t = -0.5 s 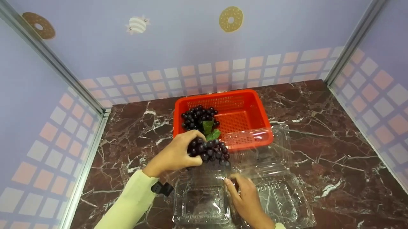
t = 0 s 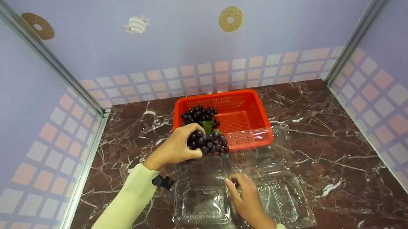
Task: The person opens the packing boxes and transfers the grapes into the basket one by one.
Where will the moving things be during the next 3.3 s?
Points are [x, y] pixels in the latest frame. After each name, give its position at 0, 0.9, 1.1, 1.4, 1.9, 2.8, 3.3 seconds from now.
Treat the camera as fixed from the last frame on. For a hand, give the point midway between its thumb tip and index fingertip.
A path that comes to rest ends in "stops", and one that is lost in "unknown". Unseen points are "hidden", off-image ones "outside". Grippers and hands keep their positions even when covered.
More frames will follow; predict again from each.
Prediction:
bunch of dark purple grapes: [208, 143] [205, 127] [206, 123] [207, 120] [207, 121] [207, 128] [205, 135]
left hand: [199, 141] [197, 126] [198, 122] [198, 119] [200, 119] [203, 124] [205, 125]

